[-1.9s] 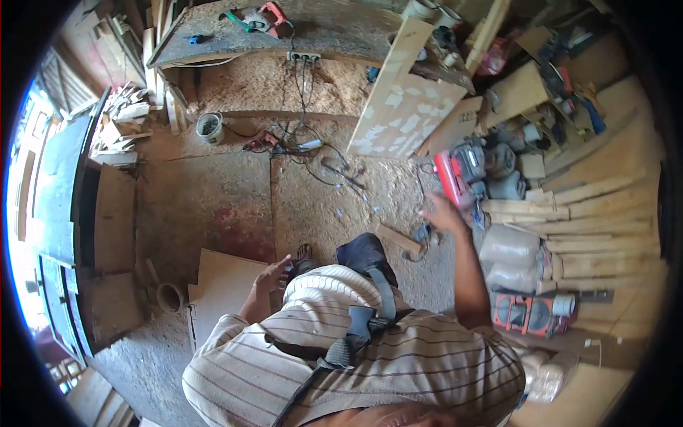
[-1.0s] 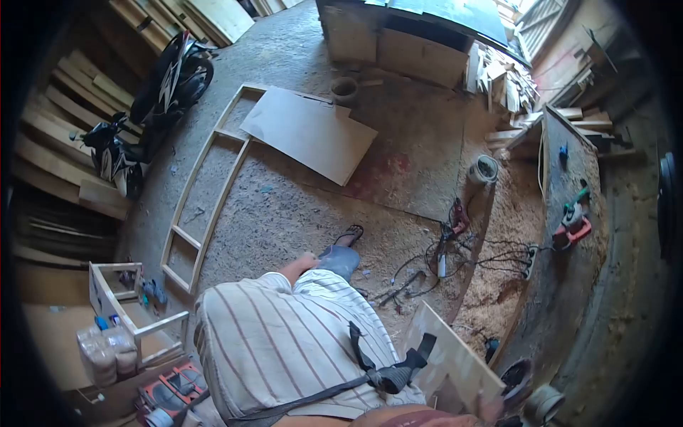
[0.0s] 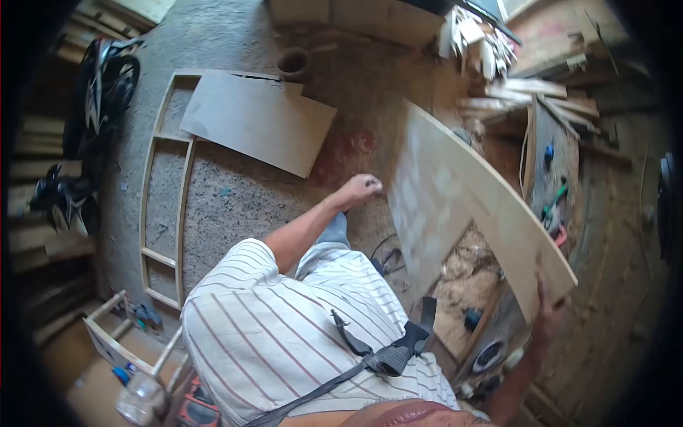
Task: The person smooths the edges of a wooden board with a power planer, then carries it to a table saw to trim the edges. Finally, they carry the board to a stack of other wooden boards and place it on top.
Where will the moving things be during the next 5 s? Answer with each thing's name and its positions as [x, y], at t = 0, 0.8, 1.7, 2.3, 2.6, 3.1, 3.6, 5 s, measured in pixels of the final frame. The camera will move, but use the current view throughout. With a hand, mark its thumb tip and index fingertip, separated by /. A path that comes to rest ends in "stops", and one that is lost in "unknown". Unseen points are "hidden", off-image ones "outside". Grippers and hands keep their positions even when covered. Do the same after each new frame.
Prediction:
notched wooden board with filler patches: [461, 197] [429, 140] [418, 124] [429, 164] [418, 194] [405, 151] [393, 188] [390, 171]
red and grey power planer: [555, 226] [555, 226] [555, 226] [555, 226] [555, 226] [555, 226] [559, 232] [403, 206]
left hand: [382, 189]/[381, 190] [422, 127]/[434, 137] [408, 104]/[439, 118] [416, 114]/[402, 132] [420, 175]/[415, 168] [411, 167]/[410, 153] [388, 209]/[381, 200] [374, 244]/[378, 246]
right hand: [544, 281]/[551, 277] [432, 186]/[448, 172] [441, 158]/[458, 146] [450, 247]/[462, 236] [411, 295]/[422, 285] [453, 254]/[457, 250] [567, 236]/[565, 236] [397, 221]/[402, 222]

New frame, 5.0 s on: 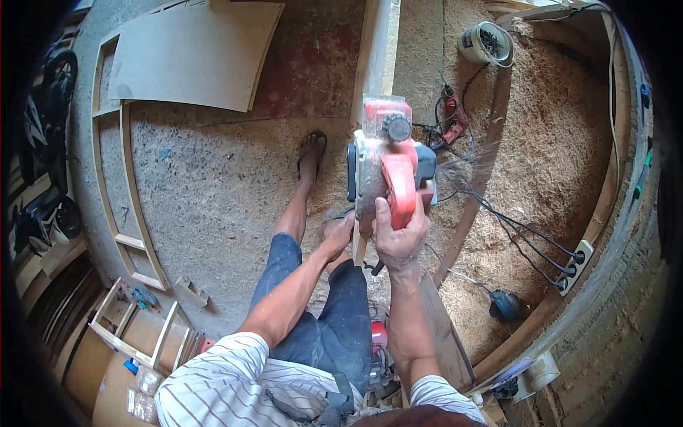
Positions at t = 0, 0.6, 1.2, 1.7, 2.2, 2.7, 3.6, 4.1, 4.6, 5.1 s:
notched wooden board with filler patches: [376, 80] [366, 134] [372, 141] [374, 108] [379, 19] [371, 83] [384, 35] [381, 64] [366, 163] [370, 160]
red and grey power planer: [390, 165] [385, 30] [374, 244] [374, 233] [385, 65] outside hidden outside [386, 36] [368, 263]
left hand: [354, 215]/[363, 216] [348, 217]/[360, 220] [358, 221]/[365, 219] [359, 218]/[365, 218] [352, 216]/[354, 214] [364, 240]/[350, 198] [358, 244]/[352, 205] [358, 244]/[348, 201] [352, 211]/[355, 203] [353, 211]/[357, 199]
right hand: [379, 201]/[392, 200] [385, 19]/[398, 15] [365, 267]/[375, 266] [362, 264]/[376, 261] [381, 97]/[398, 99] outside unknown

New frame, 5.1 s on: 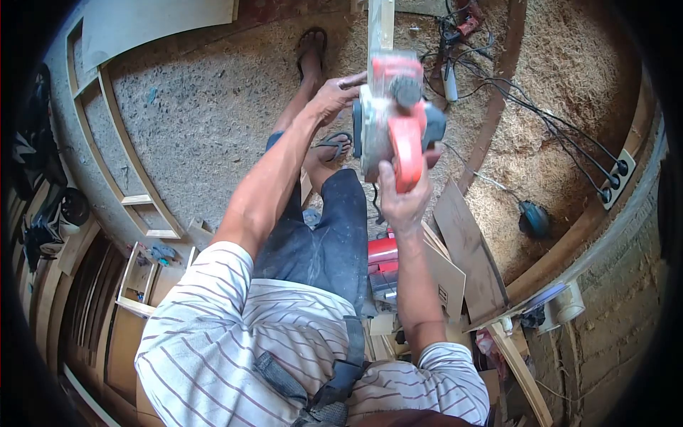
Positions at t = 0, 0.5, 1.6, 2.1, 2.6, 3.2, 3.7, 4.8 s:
notched wooden board with filler patches: [380, 32] [379, 20] outside outside outside outside outside hidden
red and grey power planer: [397, 123] [394, 120] outside hidden hidden hidden hidden [551, 284]
left hand: [366, 89]/[369, 79] [365, 88]/[369, 76] [388, 111]/[371, 67] [386, 114]/[366, 70] [384, 115]/[365, 73] [377, 116]/[361, 75] [376, 110]/[358, 64] unknown
right hand: [382, 165]/[396, 166] [380, 165]/[396, 164] outside unknown

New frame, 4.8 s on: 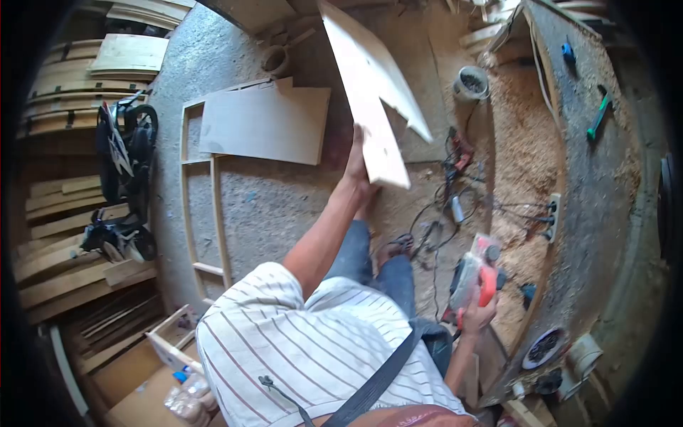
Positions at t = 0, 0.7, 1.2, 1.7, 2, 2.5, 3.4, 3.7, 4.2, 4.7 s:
notched wooden board with filler patches: [365, 75] [336, 21] [329, 10] [321, 0] [321, 2] [322, 32] [395, 203] [394, 209] [396, 196] [390, 198]
red and grey power planer: [475, 280] [451, 211] [440, 187] [446, 187] [442, 191] [438, 202] [400, 270] [399, 266] [396, 241] [388, 213]
left hand: [355, 123]/[387, 127] [270, 31]/[338, 14] unknown
right hand: [476, 286]/[488, 280] [452, 223]/[466, 227] [447, 197]/[458, 199] [449, 199]/[462, 195] [445, 202]/[459, 203] [441, 217]/[453, 218] [389, 292]/[399, 288] [390, 288]/[398, 286] [387, 261]/[397, 258] [381, 217]/[391, 213]

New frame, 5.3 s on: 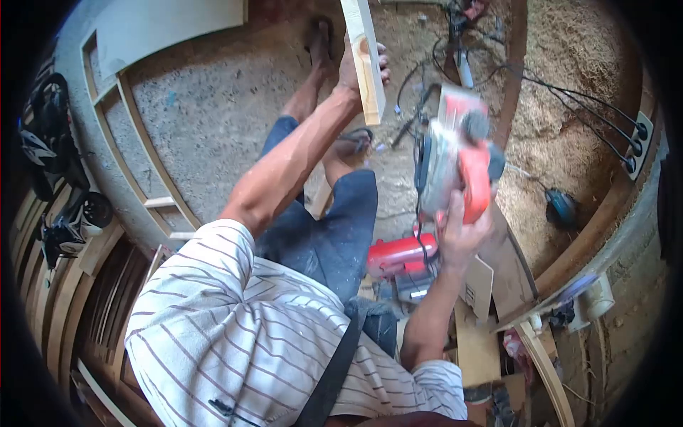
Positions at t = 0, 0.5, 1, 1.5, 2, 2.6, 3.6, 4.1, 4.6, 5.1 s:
red and grey power planer: [459, 158] [427, 209] [427, 186] [446, 203] [660, 188] hidden hidden hidden hidden hidden
right hand: [456, 194]/[464, 190] [431, 229]/[441, 219] [432, 218]/[446, 212] [461, 235]/[467, 227] unknown

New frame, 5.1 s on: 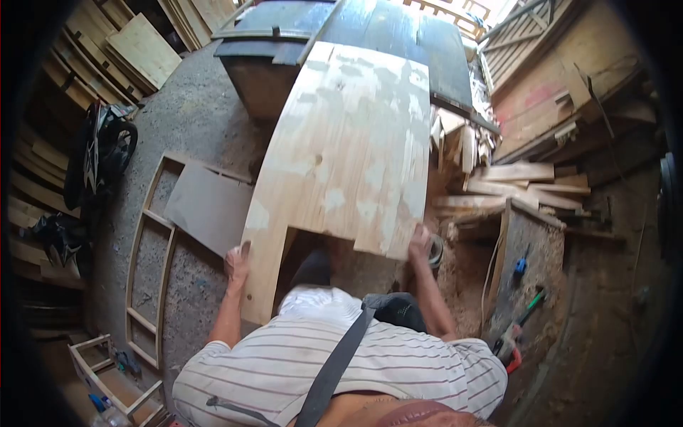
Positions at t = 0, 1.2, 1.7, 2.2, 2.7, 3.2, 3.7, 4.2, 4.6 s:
notched wooden board with filler patches: [344, 155] [348, 108] [355, 96] [357, 88] [359, 79] [366, 64] [369, 54] [374, 47] [377, 55]
left hand: [251, 243]/[245, 258] [259, 181]/[249, 199] [263, 169]/[253, 188] [266, 157]/[257, 177] [273, 139]/[263, 157] [283, 119]/[273, 136] [357, 104]/[364, 77] [358, 91]/[365, 69] [359, 91]/[365, 69]
right hand: [419, 223]/[417, 229] [415, 169]/[414, 174] [416, 159]/[415, 164] [417, 149]/[417, 154] [418, 135]/[420, 141] [420, 117]/[419, 123] [421, 102]/[420, 107] [426, 97]/[430, 101] [425, 112]/[426, 101]

